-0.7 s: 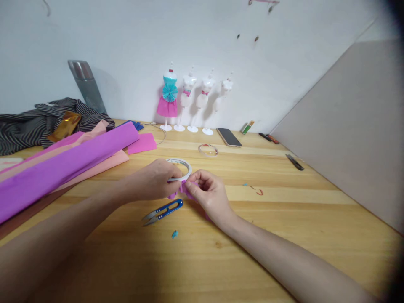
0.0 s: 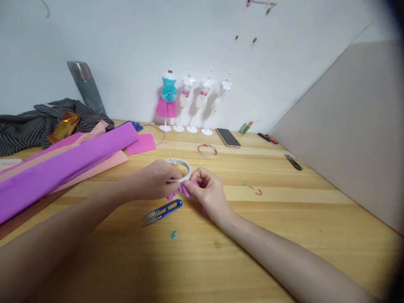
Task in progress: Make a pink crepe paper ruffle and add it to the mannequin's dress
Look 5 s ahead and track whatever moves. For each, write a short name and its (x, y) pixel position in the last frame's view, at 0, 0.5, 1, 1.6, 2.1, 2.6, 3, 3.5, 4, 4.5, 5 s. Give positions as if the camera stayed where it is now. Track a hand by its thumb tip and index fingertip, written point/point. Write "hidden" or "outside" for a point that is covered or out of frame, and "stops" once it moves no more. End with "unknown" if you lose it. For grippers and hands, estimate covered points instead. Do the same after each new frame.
right hand: (182, 182)/(194, 187) (189, 180)/(193, 186) (185, 185)/(188, 190) (184, 181)/(191, 186) (187, 185)/(191, 190) (187, 185)/(192, 190) (186, 186)/(187, 191) (186, 186)/(187, 191) (186, 184)/(188, 188) (185, 183)/(191, 187) (185, 182)/(192, 187)

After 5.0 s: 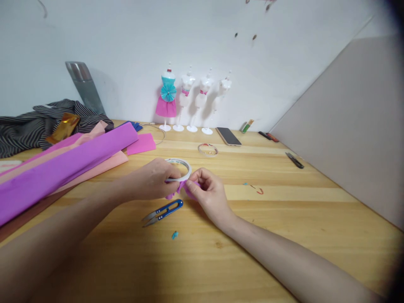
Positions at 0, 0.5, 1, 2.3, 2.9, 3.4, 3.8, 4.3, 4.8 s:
purple-pink crepe paper ruffle strip: (181, 187) (179, 188) (175, 186) (174, 189) (176, 190) (177, 188) (174, 187) (172, 193) (172, 181)
white tape roll: (179, 170) (179, 171) (178, 174) (179, 176) (180, 173) (179, 172) (177, 177) (179, 180) (177, 170)
left hand: (176, 183)/(168, 196) (175, 183)/(163, 190) (173, 182)/(165, 189) (177, 184)/(160, 187) (180, 185)/(167, 194) (180, 183)/(167, 193) (175, 184)/(162, 192) (178, 187)/(159, 190) (176, 170)/(164, 183)
right hand: (186, 182)/(192, 186) (183, 181)/(197, 184) (188, 178)/(195, 189) (185, 183)/(189, 190) (184, 183)/(191, 188) (184, 181)/(191, 187) (183, 183)/(192, 189) (181, 187)/(189, 192) (190, 173)/(191, 174)

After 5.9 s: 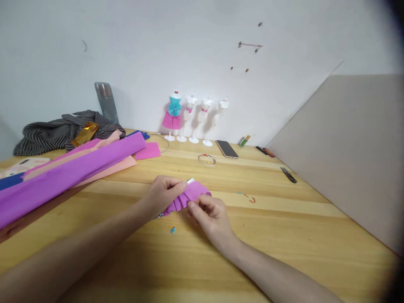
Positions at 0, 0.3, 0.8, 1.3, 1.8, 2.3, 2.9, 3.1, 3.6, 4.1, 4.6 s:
purple-pink crepe paper ruffle strip: (186, 196) (186, 195) (189, 200) (190, 199) (197, 207) (193, 209) (196, 208) (195, 206) (194, 198) (203, 211) (195, 230)
white tape roll: (189, 181) (188, 181) (188, 184) (182, 185) (182, 189) (183, 188) (183, 188) (181, 187) (180, 183) (196, 189) (204, 210)
small white mannequin with pink waistband: (189, 112) (189, 112) (189, 112) (189, 112) (189, 112) (189, 112) (189, 112) (189, 112) (191, 110) (192, 130) (189, 133)
left hand: (189, 186)/(176, 201) (188, 185)/(174, 199) (187, 189)/(174, 203) (183, 194)/(177, 209) (186, 203)/(171, 211) (186, 199)/(174, 212) (186, 198)/(180, 213) (185, 197)/(179, 214) (185, 190)/(176, 206) (197, 199)/(190, 218) (198, 215)/(183, 230)
right hand: (190, 201)/(198, 218) (187, 207)/(193, 220) (187, 214)/(196, 230) (201, 190)/(199, 196) (195, 210)/(199, 211) (195, 208)/(200, 212) (194, 148)/(194, 148) (186, 128)/(187, 128) (184, 123)/(185, 123) (184, 153)/(185, 155) (180, 155)/(182, 158)

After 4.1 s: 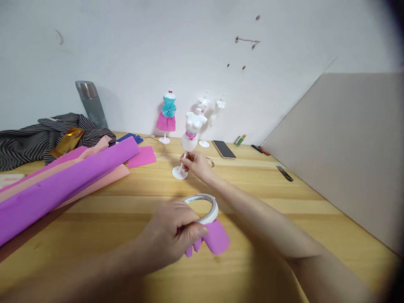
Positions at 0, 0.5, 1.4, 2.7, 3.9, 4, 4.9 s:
purple-pink crepe paper ruffle strip: (210, 237) (204, 265) (201, 227) (182, 217) (177, 219) (177, 219) (179, 214)
white tape roll: (200, 209) (213, 237) (189, 204) (181, 201) (177, 196) (177, 197) (177, 193)
left hand: (203, 222)/(196, 246) (206, 244)/(189, 267) (191, 211)/(176, 227) (176, 209)/(166, 219) (177, 206)/(161, 213) (178, 207)/(162, 214) (181, 202)/(166, 214)
right hand: (181, 159)/(183, 161) (177, 162)/(179, 165) (212, 201)/(205, 202) (184, 209)/(190, 215) (188, 210)/(188, 220) (187, 209)/(188, 219) (189, 205)/(189, 214)

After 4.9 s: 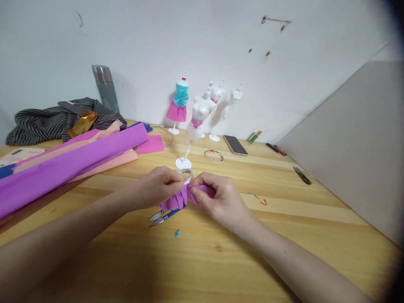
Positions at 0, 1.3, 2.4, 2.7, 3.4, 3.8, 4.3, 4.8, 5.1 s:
left hand: (187, 186)/(171, 195) (181, 188)/(168, 197) (186, 188)/(171, 195) (187, 183)/(172, 193) (183, 187)/(166, 190) (184, 188)/(166, 189) (188, 190)/(166, 192) (185, 193)/(174, 203) (187, 192)/(169, 201)
right hand: (194, 189)/(194, 198) (192, 190)/(201, 195) (199, 193)/(190, 200) (202, 192)/(200, 180) (189, 185)/(198, 189) (191, 186)/(196, 190) (191, 191)/(195, 197) (191, 191)/(197, 197) (190, 193)/(193, 199)

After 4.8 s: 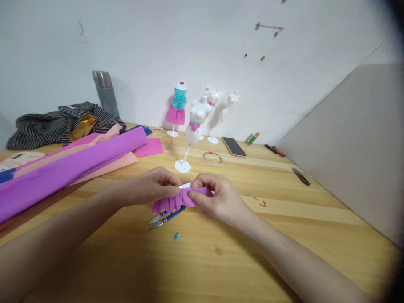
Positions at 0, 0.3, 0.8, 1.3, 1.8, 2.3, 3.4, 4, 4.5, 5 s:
left hand: (183, 195)/(173, 206) (186, 195)/(168, 203) (185, 193)/(169, 203) (188, 189)/(169, 201) (186, 186)/(166, 199) (188, 182)/(174, 197) (189, 187)/(184, 200) (190, 189)/(184, 202) (188, 191)/(173, 206) (193, 187)/(182, 207)
right hand: (190, 193)/(195, 199) (189, 195)/(192, 202) (190, 190)/(196, 195) (186, 190)/(201, 193) (189, 187)/(200, 193) (198, 181)/(200, 183) (196, 192)/(185, 194) (205, 175)/(200, 173) (192, 192)/(191, 196) (199, 190)/(197, 197)

